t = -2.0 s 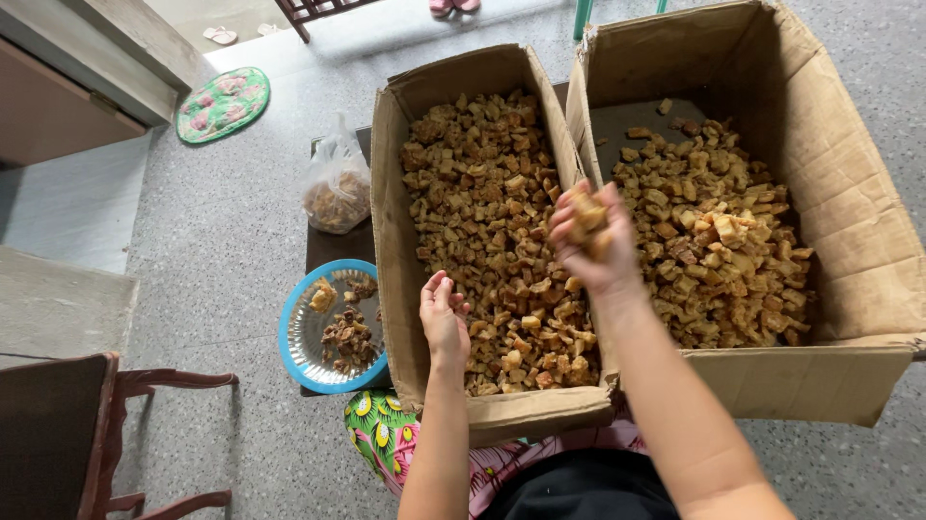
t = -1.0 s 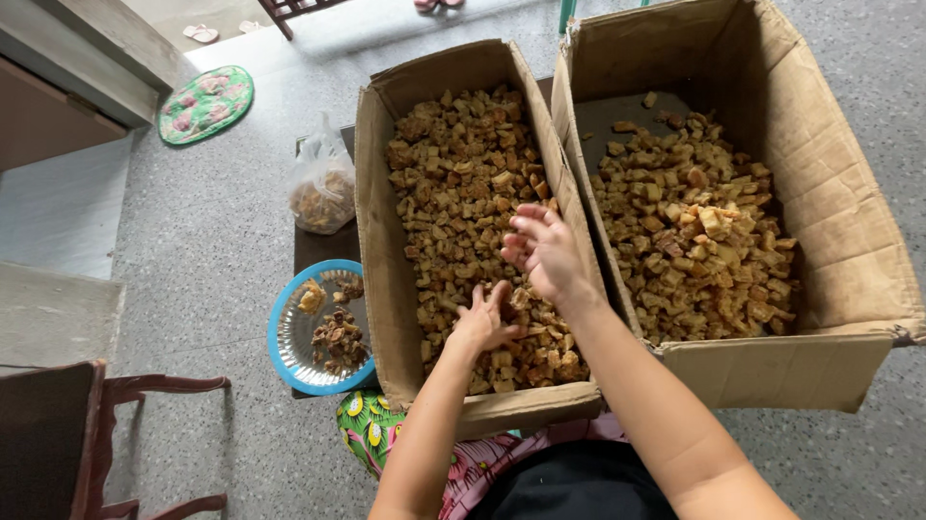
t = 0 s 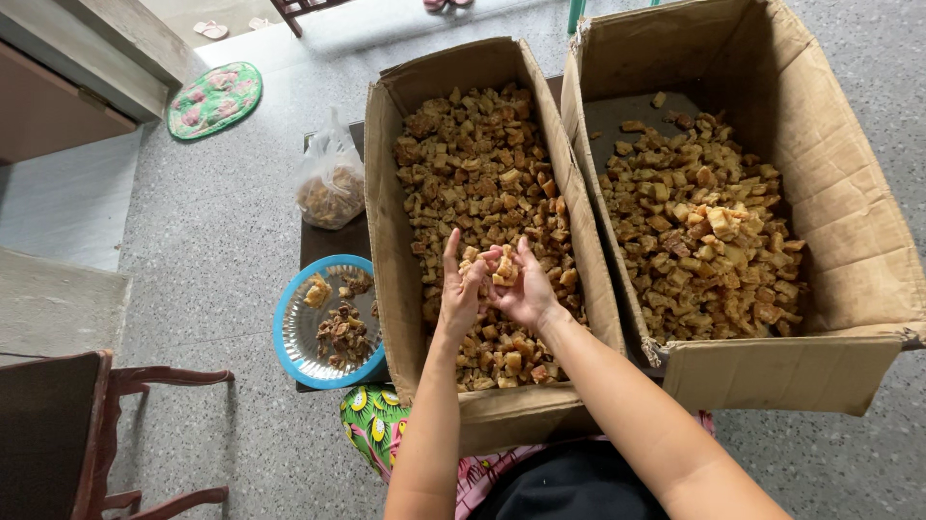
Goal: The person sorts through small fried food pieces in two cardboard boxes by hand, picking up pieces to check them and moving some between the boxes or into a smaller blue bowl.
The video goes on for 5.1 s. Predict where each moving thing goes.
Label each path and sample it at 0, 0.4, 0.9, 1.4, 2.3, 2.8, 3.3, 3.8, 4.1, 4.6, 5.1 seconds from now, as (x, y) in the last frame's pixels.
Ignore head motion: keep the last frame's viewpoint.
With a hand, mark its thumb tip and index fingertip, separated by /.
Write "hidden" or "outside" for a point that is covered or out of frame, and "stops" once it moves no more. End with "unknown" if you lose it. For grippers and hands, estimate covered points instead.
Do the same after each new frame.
handful of fried food pieces: (493, 267) (498, 264) (504, 268) (501, 267) (515, 268) (625, 193) hidden hidden hidden hidden hidden
handful of fried food pieces: hidden hidden hidden hidden hidden hidden hidden (487, 298) (486, 279) (503, 277) (510, 287)
left hand: (478, 261)/(464, 231) (477, 268)/(473, 240) (474, 256)/(488, 229) (444, 250)/(444, 233) (423, 256)/(423, 247) (477, 287)/(442, 262) (511, 314)/(469, 270) (499, 300)/(484, 282) (447, 257)/(484, 252) (465, 266)/(491, 272) (455, 244)/(476, 214)
right hand: (525, 239)/(493, 248) (530, 243)/(503, 241) (537, 242)/(500, 241) (538, 239)/(503, 243) (531, 232)/(514, 239) (661, 160)/(634, 167) (702, 166)/(739, 144) (525, 245)/(527, 239) (516, 248)/(500, 256) (532, 234)/(498, 250) (524, 242)/(500, 257)

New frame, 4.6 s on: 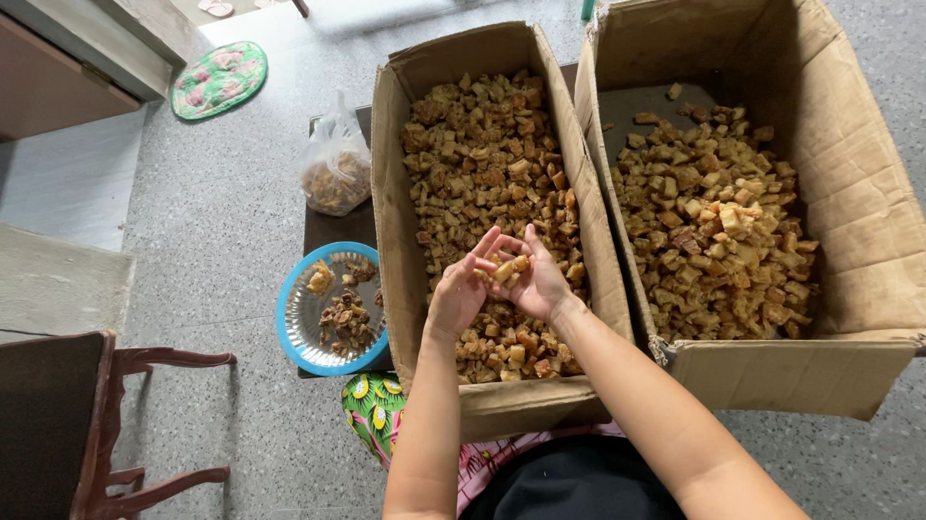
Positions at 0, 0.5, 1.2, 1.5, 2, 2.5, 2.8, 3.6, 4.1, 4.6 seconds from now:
handful of fried food pieces: (505, 269) (512, 279) (556, 234) (557, 236) (546, 242) (536, 248) (537, 245) (533, 244) (542, 237) (540, 240)
left hand: (467, 257)/(493, 263) (457, 235)/(478, 204) (533, 294)/(503, 254) (534, 311)/(504, 260) (493, 271)/(498, 256) (526, 210)/(536, 209) (506, 187)/(518, 189) (499, 220)/(496, 189) (518, 362)/(498, 307) (498, 365)/(508, 324)
right hand: (535, 226)/(501, 241) (527, 233)/(502, 249) (585, 199)/(558, 194) (589, 200)/(554, 200) (579, 204)/(541, 200) (563, 208)/(522, 218) (559, 217)/(522, 212) (560, 212)/(527, 211) (570, 208)/(544, 205) (574, 214)/(546, 210)

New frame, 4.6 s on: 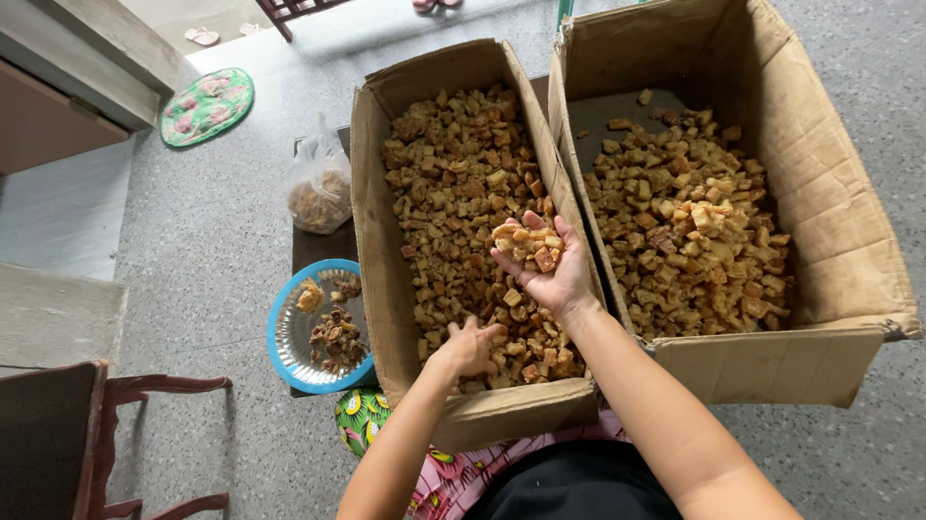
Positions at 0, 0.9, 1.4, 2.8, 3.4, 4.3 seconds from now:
handful of fried food pieces: (528, 244) (533, 253) (530, 256) (672, 158) hidden hidden
left hand: (495, 370)/(503, 329) (525, 256)/(522, 225) (534, 212)/(533, 193) (465, 256)/(461, 239) (470, 259)/(469, 244) (469, 260)/(470, 246)
right hand: (559, 218)/(533, 215) (561, 211)/(522, 216) (544, 210)/(512, 217) (704, 113)/(680, 116) (482, 250)/(475, 240) (486, 254)/(476, 244)

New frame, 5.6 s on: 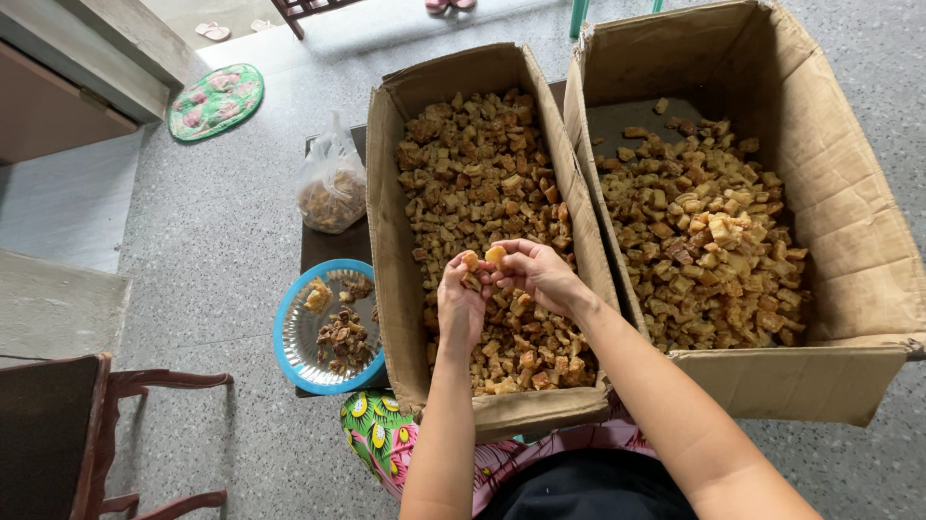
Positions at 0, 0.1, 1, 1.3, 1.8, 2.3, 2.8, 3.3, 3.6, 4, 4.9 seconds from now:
golden fried food piece: (485, 257) (485, 259) (508, 256) (518, 253) (680, 175) hidden hidden hidden hidden hidden hidden
left hand: (460, 264)/(469, 255) (459, 260)/(465, 258) (466, 266)/(463, 255) (488, 246)/(488, 223) (526, 307)/(543, 280) (566, 341)/(553, 281) (552, 323)/(551, 290) (476, 254)/(494, 233) (495, 278)/(480, 240) (486, 268)/(477, 244) (447, 261)/(453, 243)
right hand: (506, 257)/(493, 248) (501, 258)/(492, 252) (519, 248)/(497, 240) (536, 219)/(509, 237) (655, 170)/(660, 153) (578, 197)/(574, 182) (516, 244)/(510, 236) (523, 233)/(499, 246) (516, 237)/(495, 248) (506, 244)/(487, 249) (528, 228)/(497, 243)

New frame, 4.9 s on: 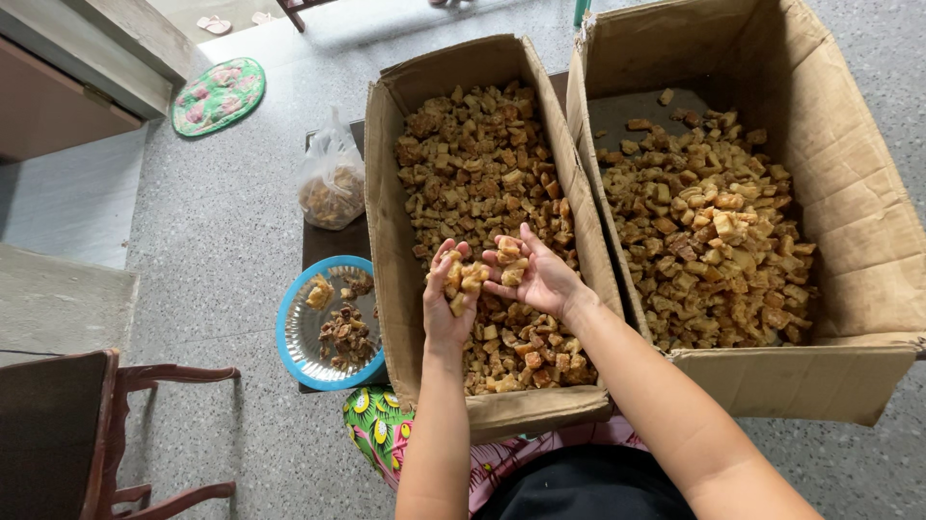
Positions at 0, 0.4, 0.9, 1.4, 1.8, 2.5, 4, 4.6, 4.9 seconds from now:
handful of fried food pieces: (486, 270) (497, 265) (501, 264) (510, 259) (510, 259) (492, 281) (507, 273) (512, 267) (536, 240)
left hand: (447, 259)/(453, 241) (440, 255)/(456, 241) (427, 259)/(463, 253) (500, 270)/(497, 259) (451, 259)/(463, 249) (450, 270)/(487, 239) (479, 230)/(483, 213) (416, 253)/(428, 248) (442, 260)/(446, 257)
right hand: (528, 226)/(498, 241) (535, 222)/(496, 233) (544, 220)/(505, 231) (533, 225)/(501, 230) (545, 216)/(513, 224) (525, 242)/(492, 250) (539, 236)/(496, 242) (534, 232)/(507, 235) (549, 205)/(529, 216)

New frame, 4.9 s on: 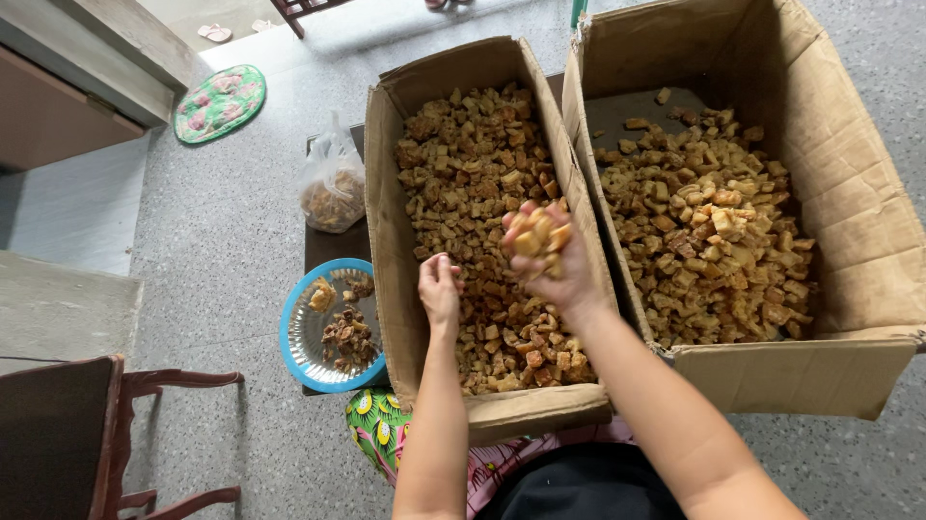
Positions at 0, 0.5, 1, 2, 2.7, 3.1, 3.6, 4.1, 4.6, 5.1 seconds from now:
handful of fried food pieces: (537, 237) (734, 170) hidden hidden hidden hidden hidden hidden hidden hidden
handful of fried food pieces: hidden hidden hidden (542, 333) (481, 269) (496, 266) (509, 260) (515, 256) (518, 253) (513, 261)
left hand: (444, 259)/(448, 256) (549, 307)/(540, 267) (593, 356)/(577, 288) (541, 356)/(539, 324) (484, 268)/(481, 247) (472, 258)/(482, 243) (474, 230)/(490, 226) (483, 245)/(477, 228) (499, 281)/(492, 262) (506, 284)/(487, 254)
right hand: (550, 202)/(530, 213) (791, 123)/(785, 141) (554, 197)/(565, 178) (542, 226)/(540, 218) (522, 234)/(496, 249) (529, 227)/(492, 241) (547, 219)/(497, 228) (552, 220)/(505, 226) (560, 218)/(509, 220) (553, 221)/(497, 228)

